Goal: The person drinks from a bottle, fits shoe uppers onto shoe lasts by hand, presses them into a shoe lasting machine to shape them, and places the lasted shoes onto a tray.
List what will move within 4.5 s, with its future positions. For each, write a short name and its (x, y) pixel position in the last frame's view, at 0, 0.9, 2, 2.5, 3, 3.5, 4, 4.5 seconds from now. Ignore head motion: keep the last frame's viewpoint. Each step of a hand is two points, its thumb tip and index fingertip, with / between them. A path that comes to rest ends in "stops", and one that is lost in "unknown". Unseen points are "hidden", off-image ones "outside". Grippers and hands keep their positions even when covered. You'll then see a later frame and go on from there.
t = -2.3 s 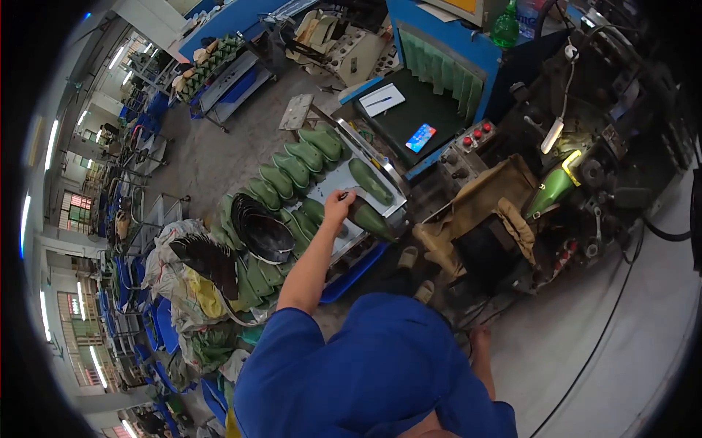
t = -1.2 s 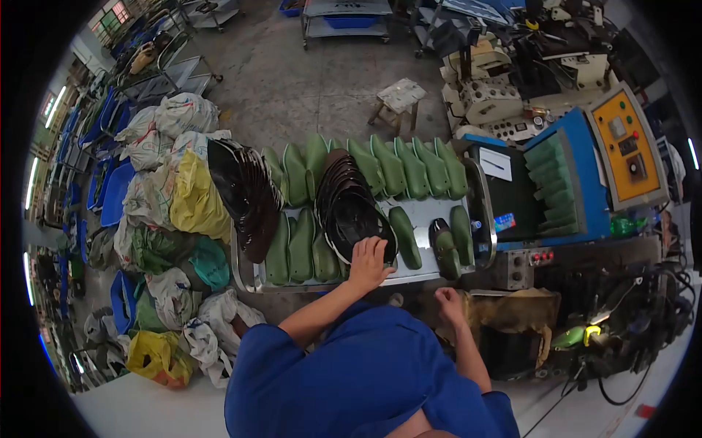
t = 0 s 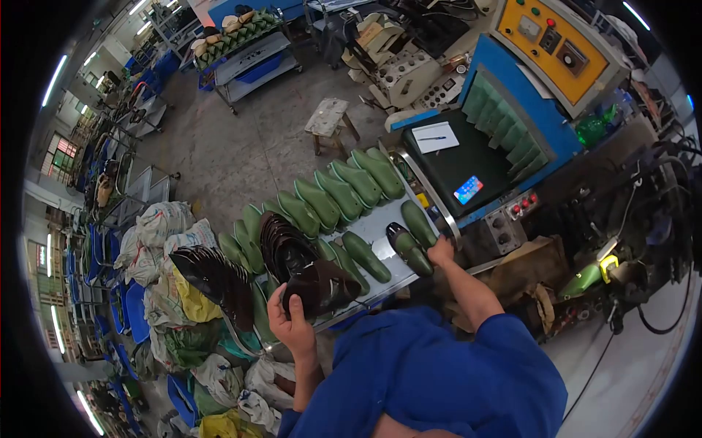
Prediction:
green shoe last: (419, 224) (432, 261) (527, 342) (523, 332) (525, 336) (524, 331) (522, 330) (541, 365)
dark brown leather shoe upper: (320, 287) (349, 288) (556, 334) (555, 322) (556, 327) (555, 321) (554, 318) (577, 360)
left hand: (292, 296)/(284, 285) (329, 285)/(325, 271) (562, 313)/(560, 310) (560, 304)/(557, 301) (559, 306)/(556, 304) (559, 300)/(556, 298) (558, 298)/(555, 297) (591, 351)/(592, 347)
right hand: (432, 248)/(438, 239) (434, 293)/(440, 280) (535, 371)/(532, 352) (517, 367)/(521, 354) (519, 372)/(527, 355) (528, 363)/(526, 360) (525, 361)/(521, 361) (553, 378)/(561, 359)

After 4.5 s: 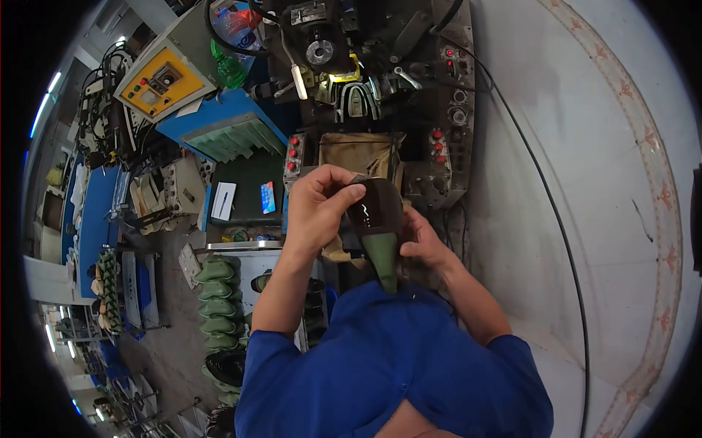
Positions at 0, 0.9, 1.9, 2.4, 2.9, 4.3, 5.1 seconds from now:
green shoe last: (380, 247) (358, 161) (354, 125) (359, 133) stops
dark brown leather shoe upper: (375, 206) (356, 125) (351, 105) (359, 107) (360, 111) hidden hidden
green last with dark toe upper: hidden hidden hidden hidden hidden (325, 283) (255, 269)
left hand: (361, 185)/(355, 182) (348, 149)/(350, 148) (342, 116)/(347, 120) (344, 129)/(347, 134) (357, 170)/(357, 168) (293, 286)/(288, 280) (258, 372)/(255, 371)
right hand: (399, 242)/(388, 216) (367, 135)/(365, 135) (363, 98)/(356, 112) (381, 128)/(375, 132) (397, 145)/(402, 144) (365, 293)/(364, 268) (265, 273)/(263, 260)

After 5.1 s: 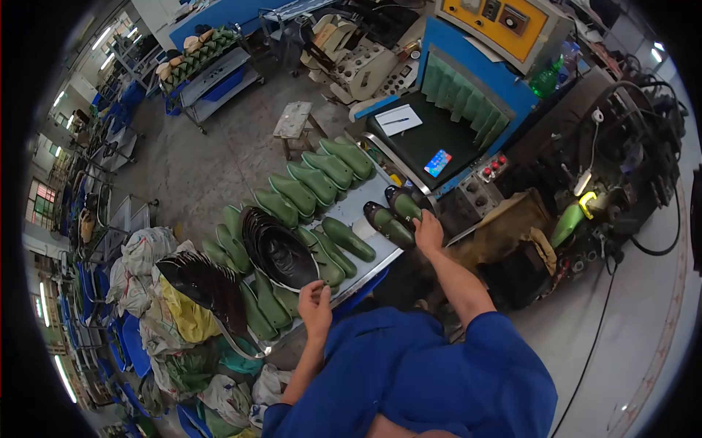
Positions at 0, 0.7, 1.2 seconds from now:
left hand: (328, 288)/(323, 282) (315, 285)/(301, 271) (268, 277)/(270, 276)
right hand: (415, 220)/(424, 211) (370, 241)/(367, 224) (301, 257)/(307, 240)

